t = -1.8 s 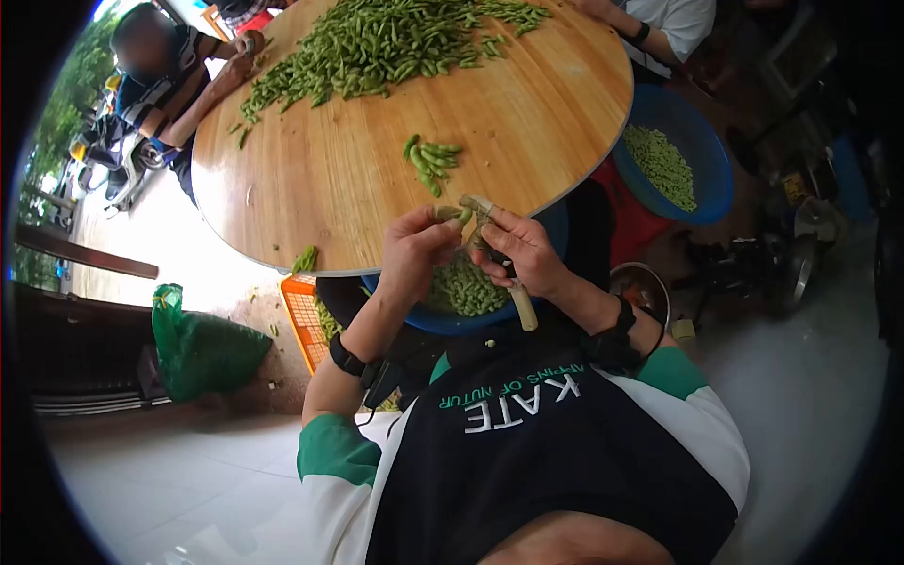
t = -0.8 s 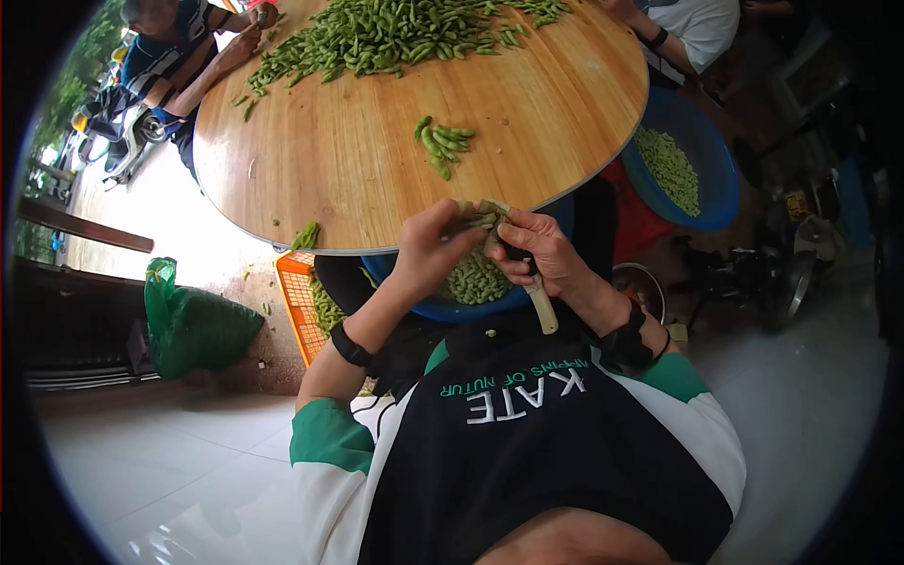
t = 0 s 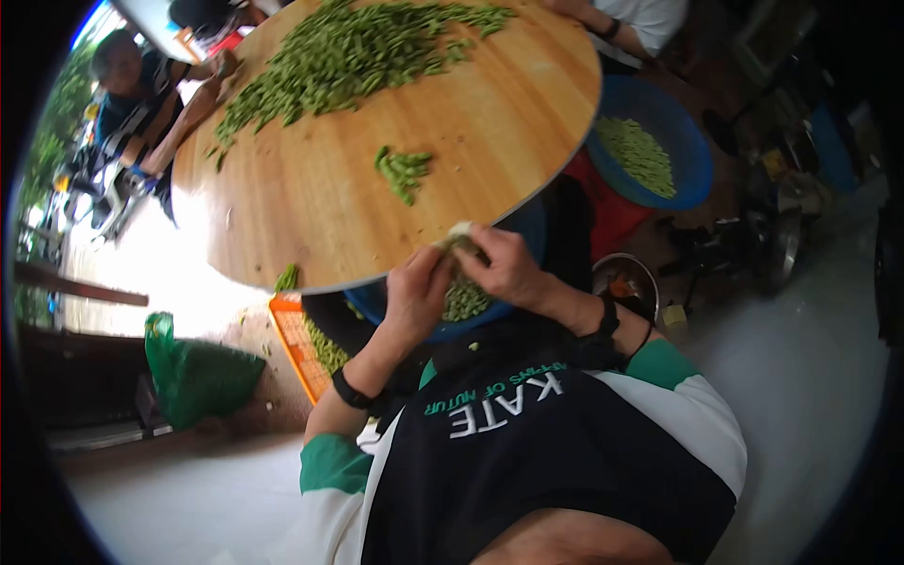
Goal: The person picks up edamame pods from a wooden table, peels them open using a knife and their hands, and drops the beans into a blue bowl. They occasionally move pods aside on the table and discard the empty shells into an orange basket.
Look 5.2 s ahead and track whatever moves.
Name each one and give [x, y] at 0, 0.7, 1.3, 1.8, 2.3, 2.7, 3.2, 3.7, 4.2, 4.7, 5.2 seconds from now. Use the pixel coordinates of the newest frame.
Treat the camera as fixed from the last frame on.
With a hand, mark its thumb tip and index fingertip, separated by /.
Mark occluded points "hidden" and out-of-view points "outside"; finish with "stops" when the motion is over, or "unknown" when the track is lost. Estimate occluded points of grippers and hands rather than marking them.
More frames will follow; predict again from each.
small knife with cream handle: hidden hidden hidden hidden [493, 305] [495, 306] [497, 309] [500, 304] [506, 320] hidden hidden
green edamame pod: [455, 243] [452, 266] [399, 283] hidden hidden hidden hidden hidden hidden hidden hidden
green edamame pod: [404, 194] [404, 194] [404, 194] [416, 212] [428, 231] [430, 238] [434, 240] [440, 249] [443, 246] [445, 244] [358, 316]
left hand: [450, 264]/[447, 265] [448, 269]/[448, 271] [402, 298]/[400, 291] [405, 201]/[404, 188] [424, 242]/[416, 236] [419, 249]/[419, 248] [423, 249]/[429, 250] [421, 256]/[429, 252] [426, 259]/[427, 237] [434, 259]/[434, 259] [343, 323]/[349, 311]
right hand: [459, 252]/[458, 233] [460, 285]/[465, 266] [459, 275]/[462, 261] [467, 273]/[461, 251] [446, 248]/[430, 247] [449, 257]/[428, 242] [452, 259]/[425, 240] [455, 263]/[435, 257] [460, 255]/[438, 249] [446, 253]/[441, 232] [454, 274]/[461, 260]

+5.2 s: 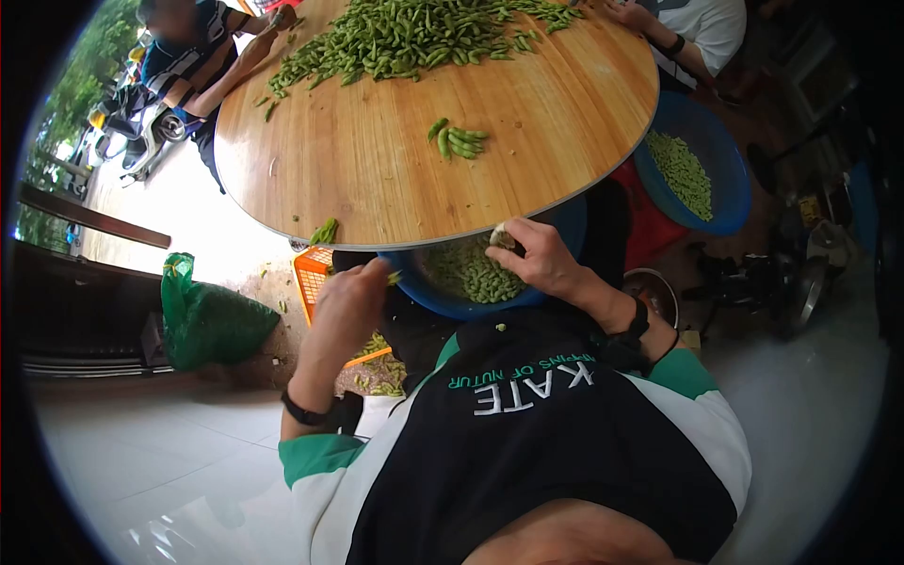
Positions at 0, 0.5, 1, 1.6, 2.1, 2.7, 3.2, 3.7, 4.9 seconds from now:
green edamame pod: hidden [436, 134] [482, 194] [488, 204] [495, 212] [489, 211] [498, 229] hidden hidden
green edamame pod: hidden hidden [437, 128] [437, 128] [437, 128] [437, 128] [437, 128] [437, 128] [485, 202]
left hand: [379, 282]/[386, 272] [443, 150]/[433, 142] [469, 201]/[472, 208] [470, 207]/[474, 203] [479, 220]/[475, 220] [475, 213]/[478, 228] [489, 250]/[486, 247] [372, 279]/[381, 261] [470, 209]/[472, 224]
right hand: [497, 251]/[506, 239] [513, 236]/[511, 207] [500, 216]/[481, 213] [503, 225]/[479, 205] [513, 224]/[489, 213] [502, 225]/[488, 219] [507, 231]/[502, 208] [504, 251]/[506, 239] [505, 222]/[479, 204]

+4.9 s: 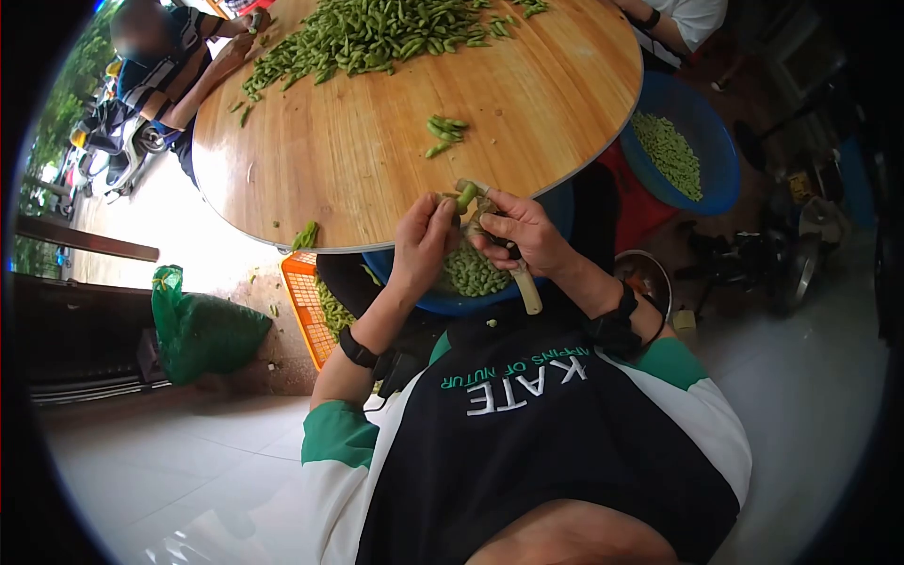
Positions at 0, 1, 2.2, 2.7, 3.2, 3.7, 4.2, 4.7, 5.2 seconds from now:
small knife with cream handle: [524, 281] [526, 277] hidden [542, 275] [529, 274] [524, 282] [530, 281] [520, 291] [518, 283]
green edamame pod: [466, 196] [466, 210] [430, 252] hidden hidden hidden hidden hidden hidden
green edamame pod: [436, 148] [436, 148] [436, 148] [436, 145] [478, 185] [478, 192] [480, 203] [480, 200] [478, 194]
left hand: [451, 203]/[454, 219] [454, 202]/[464, 216] [413, 280]/[422, 260] [429, 155]/[427, 147] [465, 193]/[467, 205] [465, 201]/[466, 209] [471, 215]/[470, 214] [467, 215]/[463, 203] [463, 205]/[463, 195]
right hand: [488, 216]/[460, 199] [488, 229]/[464, 216] [483, 231]/[485, 214] [490, 227]/[482, 205] [495, 209]/[477, 206] [491, 210]/[471, 195] [495, 219]/[477, 211] [493, 215]/[475, 213] [483, 219]/[469, 214]

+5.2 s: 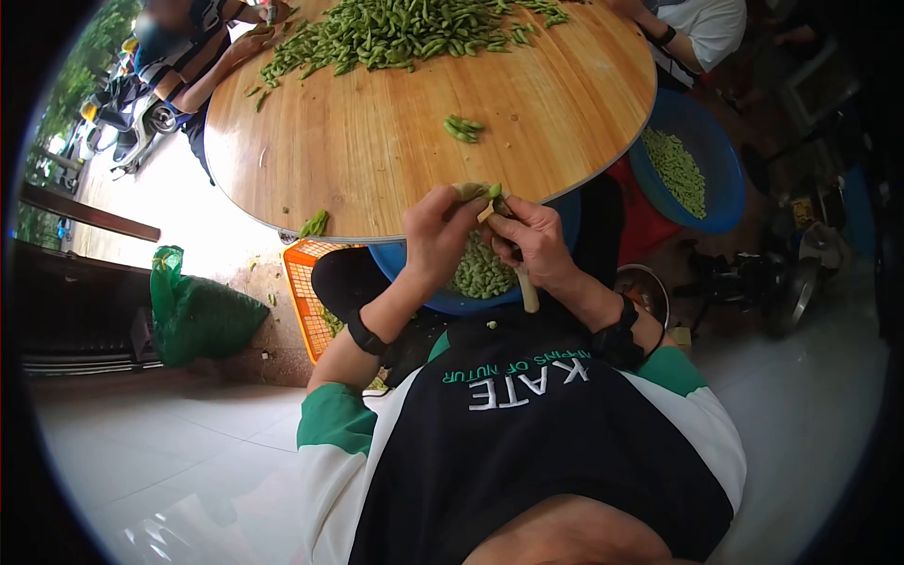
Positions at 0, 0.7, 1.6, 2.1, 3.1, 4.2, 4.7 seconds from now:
small knife with cream handle: [525, 284] hidden [560, 283] [525, 271] [551, 267] [532, 285] [531, 282]
green edamame pod: hidden hidden [461, 122] [479, 284] hidden [480, 197] [477, 193]
left hand: [477, 203]/[478, 194] [480, 217]/[480, 226] [445, 135]/[458, 124] [464, 185]/[461, 182] [427, 268]/[425, 264] [470, 216]/[471, 209] [470, 215]/[468, 207]
right hand: [496, 219]/[482, 213] [494, 223]/[495, 202] [509, 231]/[503, 215] [495, 199]/[479, 197] [531, 202]/[520, 191] [503, 220]/[479, 201] [496, 223]/[472, 207]

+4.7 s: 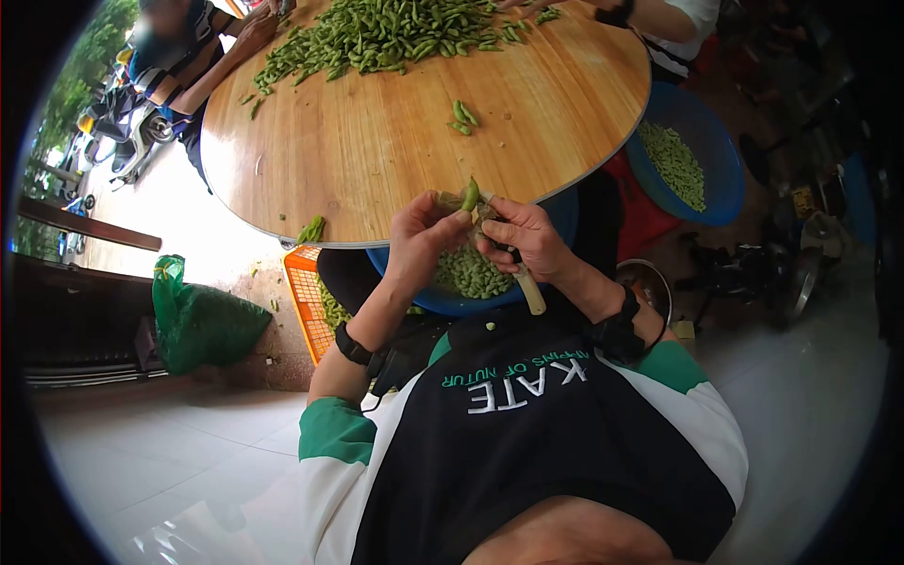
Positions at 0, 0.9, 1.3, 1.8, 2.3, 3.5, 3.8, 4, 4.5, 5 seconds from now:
small knife with cream handle: [527, 282] [525, 291] [517, 289] hidden hidden [541, 261] [532, 275] [529, 275] [538, 282] [533, 284]
green edamame pod: [470, 195] [472, 197] [474, 190] [477, 204] [488, 232] hidden hidden hidden hidden hidden
green edamame pod: hidden hidden hidden hidden hidden [475, 155] [484, 183] [482, 186] [489, 196] [490, 200]
left hand: [464, 216]/[462, 209] [466, 218]/[456, 209] [453, 197]/[454, 201] [460, 226]/[458, 225] [475, 254]/[474, 242] [471, 162]/[474, 164] [468, 185]/[473, 188] [468, 187]/[473, 187] [478, 203]/[475, 196] [472, 197]/[476, 204]
right hand: [490, 224]/[466, 208] [489, 211]/[468, 205] [491, 210]/[471, 204] [481, 212]/[485, 180] [501, 234]/[495, 218] [517, 196]/[502, 182] [504, 203]/[482, 195] [500, 209]/[479, 193] [510, 211]/[489, 197] [503, 218]/[484, 204]

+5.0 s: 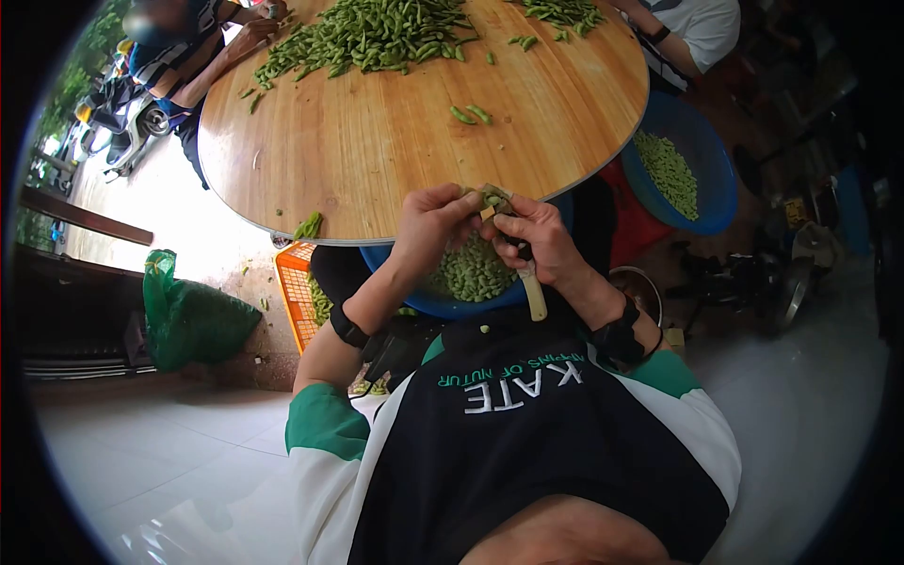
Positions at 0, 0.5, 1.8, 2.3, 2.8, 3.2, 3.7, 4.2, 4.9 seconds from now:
small knife with cream handle: [531, 285] hidden [554, 275] [522, 269] [525, 282] [525, 284] [528, 286] [520, 284] [527, 280]
green edamame pod: [462, 116] [462, 116] [462, 115] [475, 174] [480, 193] [482, 196] [485, 197] [482, 198] [480, 202]
left hand: [473, 197]/[476, 204] [476, 221]/[479, 225] [469, 125]/[459, 115] [452, 179]/[458, 175] [467, 204]/[466, 215] [462, 207]/[456, 218] [472, 202]/[472, 204] [461, 196]/[468, 204] [472, 206]/[478, 213]
right hand: [503, 219]/[485, 205] [493, 217]/[496, 191] [513, 220]/[507, 198] [492, 200]/[472, 182] [500, 214]/[476, 193] [499, 218]/[476, 196] [506, 208]/[481, 192] [500, 213]/[478, 196] [497, 207]/[500, 190]

